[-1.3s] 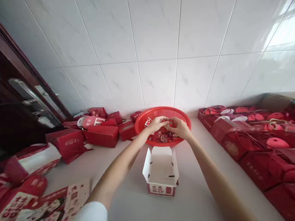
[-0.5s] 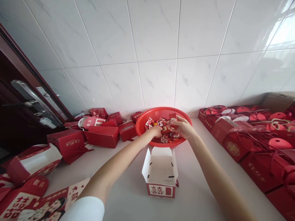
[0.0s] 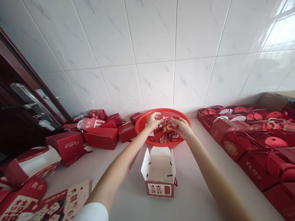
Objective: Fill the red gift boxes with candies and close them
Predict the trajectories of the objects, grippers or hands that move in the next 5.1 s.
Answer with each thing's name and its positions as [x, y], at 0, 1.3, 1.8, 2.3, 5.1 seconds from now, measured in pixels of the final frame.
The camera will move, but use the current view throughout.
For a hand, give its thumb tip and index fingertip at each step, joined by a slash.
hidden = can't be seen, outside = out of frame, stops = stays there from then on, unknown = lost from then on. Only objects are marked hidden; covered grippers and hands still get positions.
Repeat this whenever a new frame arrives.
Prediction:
handful of red wrapped candies: [173, 125] [175, 124] [168, 130] [152, 161] [155, 194]
left hand: [162, 122]/[163, 117] [165, 123]/[164, 119] [154, 145]/[157, 141] [149, 156]/[155, 151] unknown
right hand: [169, 118]/[173, 120] [175, 119]/[178, 119] [173, 125]/[173, 121] [159, 159]/[152, 155] [178, 169]/[170, 161]

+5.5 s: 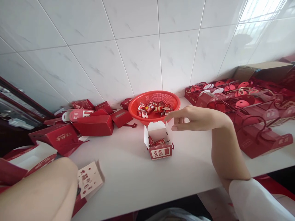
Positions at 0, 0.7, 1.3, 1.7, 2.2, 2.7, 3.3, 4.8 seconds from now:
red double-happiness gift box with cord handles: [159, 144] [159, 144] [163, 146] [163, 146] [165, 145] [165, 147] [165, 149] [156, 142]
right hand: [172, 128]/[165, 127] [171, 133]/[171, 136] [175, 131]/[172, 129] [173, 149]/[167, 142] [171, 143]/[167, 144] [168, 136]/[167, 135] [175, 129]/[171, 129] [154, 124]/[158, 127]

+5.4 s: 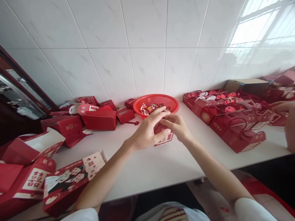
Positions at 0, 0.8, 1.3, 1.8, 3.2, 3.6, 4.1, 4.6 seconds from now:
red double-happiness gift box with cord handles: [163, 133] hidden hidden [258, 131] hidden hidden hidden hidden
gift box with cartoon bride and groom: [73, 180] [73, 180] [73, 180] [73, 180] [78, 178] [88, 167] [141, 124] [162, 130]
left hand: [169, 131]/[172, 115] [168, 128]/[171, 127] [167, 132]/[169, 132] [167, 132]/[170, 134] [109, 155]/[109, 153] [107, 142]/[106, 143] [139, 110]/[137, 110] [157, 114]/[156, 114]

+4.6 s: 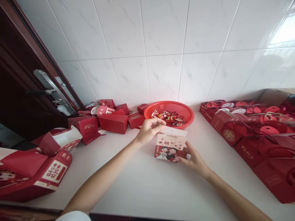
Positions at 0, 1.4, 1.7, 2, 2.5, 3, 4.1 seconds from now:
gift box with cartoon bride and groom: [170, 145] [167, 152] stops
left hand: [166, 127]/[165, 125] [165, 126]/[163, 122] [172, 129]/[175, 125] [173, 119]/[178, 116] [173, 112]/[177, 111] [175, 121]/[178, 118] [171, 107]/[175, 106]
right hand: [174, 157]/[176, 144] [177, 113]/[177, 112] [175, 111]/[176, 111] [179, 107]/[178, 107] [178, 109]/[177, 107] [179, 109]/[179, 110] [179, 106]/[180, 106]

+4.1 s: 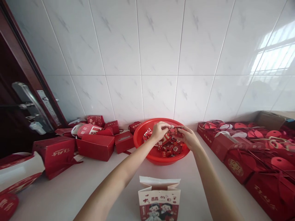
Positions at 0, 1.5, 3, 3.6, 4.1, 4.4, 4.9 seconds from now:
gift box with cartoon bride and groom: [159, 202] [159, 202] [159, 202] [160, 171] [156, 176] stops
handful of mixed wrapped candies: [176, 133] [178, 134] [173, 161] [175, 146] stops
small bunch of red wrapped candies: hidden [167, 133] [154, 171] [159, 155] [154, 157] [152, 157] hidden
left hand: [167, 128]/[172, 128] [170, 138]/[172, 134] [157, 179]/[169, 175] [159, 156]/[169, 151] [157, 161]/[162, 149] [156, 162]/[157, 158] [152, 159]/[158, 156]
right hand: [176, 128]/[177, 128] [178, 127]/[178, 126] [169, 172]/[169, 168] [167, 154]/[170, 151] [166, 155]/[171, 151] [167, 154]/[171, 152] [165, 151]/[171, 149]

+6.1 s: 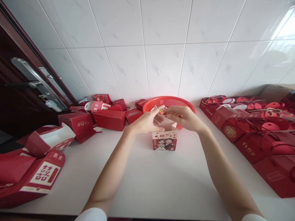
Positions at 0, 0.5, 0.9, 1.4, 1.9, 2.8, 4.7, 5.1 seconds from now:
gift box with cartoon bride and groom: [165, 138] [164, 134] [165, 134] [168, 124] [170, 125] [173, 130] outside hidden
left hand: [164, 130]/[166, 106] [161, 129]/[165, 110] [160, 124]/[163, 117] [161, 110]/[160, 103] [162, 115]/[163, 106] [164, 118]/[165, 113] [165, 113]/[164, 114] [165, 116]/[166, 116]
right hand: [167, 115]/[163, 116] [171, 127]/[169, 120] [171, 122]/[175, 124] [175, 113]/[175, 114] [175, 114]/[182, 116] [176, 110]/[180, 116] outside [263, 96]/[270, 93]

